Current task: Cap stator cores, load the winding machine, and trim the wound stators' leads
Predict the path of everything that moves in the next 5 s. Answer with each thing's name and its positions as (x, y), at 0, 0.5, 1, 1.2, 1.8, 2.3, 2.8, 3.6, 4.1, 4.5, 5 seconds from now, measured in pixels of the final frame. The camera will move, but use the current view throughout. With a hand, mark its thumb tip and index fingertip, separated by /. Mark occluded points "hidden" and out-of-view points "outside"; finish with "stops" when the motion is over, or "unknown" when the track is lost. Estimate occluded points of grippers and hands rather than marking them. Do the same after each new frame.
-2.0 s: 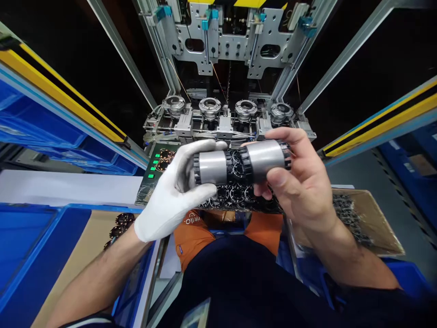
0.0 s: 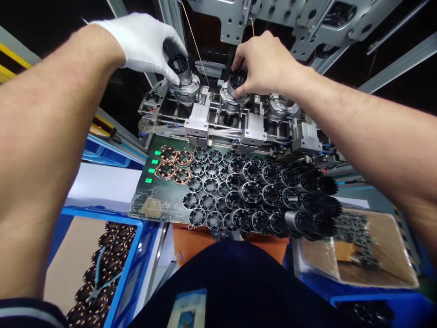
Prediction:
steel stator core with black end caps: (180, 68) (182, 67) (185, 78) (191, 83) (188, 80) (186, 77) stops
steel stator core with black end caps: (238, 82) (237, 82) (237, 79) (234, 82) (240, 85) (245, 89) stops
steel stator core with black end caps: hidden hidden hidden hidden hidden hidden (331, 236) (267, 110) (283, 100) (268, 111) (344, 166)
steel stator core with black end caps: hidden hidden hidden hidden hidden hidden (374, 241) (330, 121) (358, 120) (327, 127) (430, 187)
left hand: (179, 85)/(178, 55) (182, 84)/(180, 57) (197, 91)/(190, 68) (205, 111)/(192, 67) (201, 109)/(192, 74) (286, 240)/(304, 226) (327, 245)/(341, 242) (290, 131)/(264, 100) (307, 99)/(287, 75) (280, 126)/(266, 99) (368, 181)/(344, 124)
right hand: (231, 100)/(235, 71) (229, 96)/(237, 72) (232, 97)/(237, 75) (232, 98)/(235, 74) (228, 117)/(229, 83) (359, 249)/(365, 223) (364, 254)/(375, 246) (312, 135)/(325, 116) (345, 130)/(359, 99) (313, 139)/(322, 118) (425, 221)/(435, 157)

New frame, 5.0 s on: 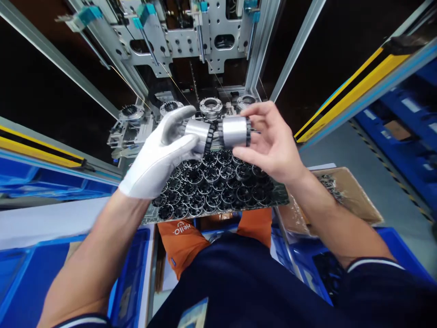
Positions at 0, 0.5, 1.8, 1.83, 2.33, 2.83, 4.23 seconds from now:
steel stator core with black end caps: (199, 136) (212, 164) (210, 77) (210, 75) (209, 97) (215, 105) (211, 105)
steel stator core with black end caps: (235, 132) (259, 170) (253, 78) (253, 76) (250, 96) hidden hidden
left hand: (198, 139)/(196, 113) (216, 171)/(216, 146) (215, 96)/(219, 65) (214, 95)/(218, 67) (212, 110)/(210, 92) (217, 117)/(215, 88) (132, 128)/(132, 108)
right hand: (232, 150)/(238, 116) (260, 203)/(263, 143) (249, 95)/(248, 68) (248, 94)/(247, 69) (248, 107)/(244, 92) unknown

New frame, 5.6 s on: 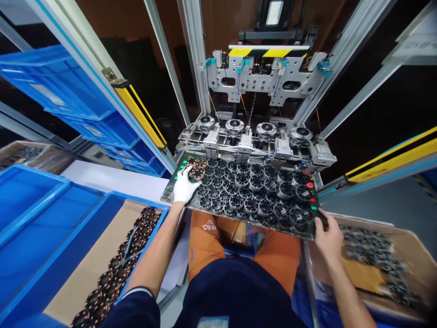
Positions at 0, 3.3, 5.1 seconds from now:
left hand: (200, 181)/(192, 167) (328, 266)/(338, 259) (304, 200)/(304, 190)

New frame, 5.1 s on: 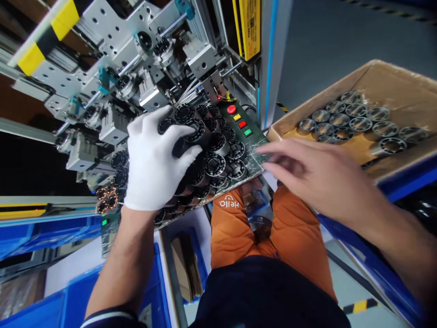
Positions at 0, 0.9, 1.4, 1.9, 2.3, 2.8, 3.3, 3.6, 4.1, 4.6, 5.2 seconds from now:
pair of steel stator cores: hidden hidden hidden hidden (432, 121) (315, 298) (253, 280) (256, 272) (247, 272) (241, 265) (235, 249)
handful of black plastic end caps: hidden hidden hidden hidden (423, 204) (433, 219) outside (310, 298) (280, 287) (261, 275) (263, 267)
left hand: (197, 146)/(192, 132) (193, 156)/(190, 132) (325, 196)/(342, 179) (366, 143)/(361, 131) (429, 135)/(421, 123) (306, 271)/(330, 269) (244, 257)/(264, 253) (237, 249)/(261, 237) (228, 241)/(258, 238) (230, 244)/(256, 241) (219, 228)/(238, 223)
right hand: (275, 165)/(264, 155) (238, 156)/(228, 128) (403, 212)/(416, 195) (388, 209)/(408, 188) (397, 204)/(411, 196) (400, 211)/(424, 215) outside (289, 300)/(295, 271) (254, 295)/(267, 292) (252, 283)/(245, 254) (263, 278)/(261, 259)

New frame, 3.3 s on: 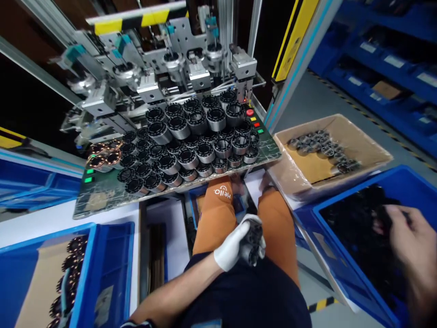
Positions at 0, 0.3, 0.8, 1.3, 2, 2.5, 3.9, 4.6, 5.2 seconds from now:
pair of steel stator cores: (251, 242) (261, 225) (258, 220) (254, 214) (250, 202) (247, 198) (247, 208) (273, 223) (274, 221)
handful of black plastic end caps: (383, 219) (304, 233) (290, 218) (275, 214) (276, 210) (258, 211) hidden hidden hidden
handful of black plastic end caps: hidden hidden hidden hidden hidden hidden hidden (352, 208) (296, 220)
left hand: (247, 221)/(260, 224) (250, 205)/(264, 204) (244, 197)/(266, 200) (248, 197)/(265, 201) (242, 183)/(251, 188) (228, 177)/(249, 182) (238, 181)/(254, 194) (277, 214)/(276, 218) (265, 200)/(277, 204)
right hand: (376, 208)/(376, 209) (288, 238)/(295, 217) (267, 229)/(281, 221) (263, 225)/(265, 198) (275, 217)/(274, 204) (261, 227)/(262, 207) (264, 227)/(271, 206) (339, 202)/(343, 201) (279, 227)/(292, 202)

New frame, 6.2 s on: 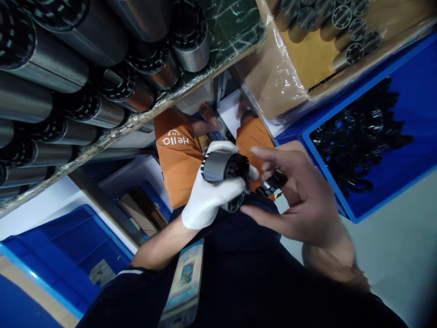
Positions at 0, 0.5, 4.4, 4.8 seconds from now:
left hand: (241, 176)/(236, 153) (206, 138)/(232, 147) (113, 201)/(64, 181) outside
right hand: (240, 205)/(250, 155) (258, 198)/(266, 179) (331, 127)/(326, 127) (327, 144)/(324, 139)

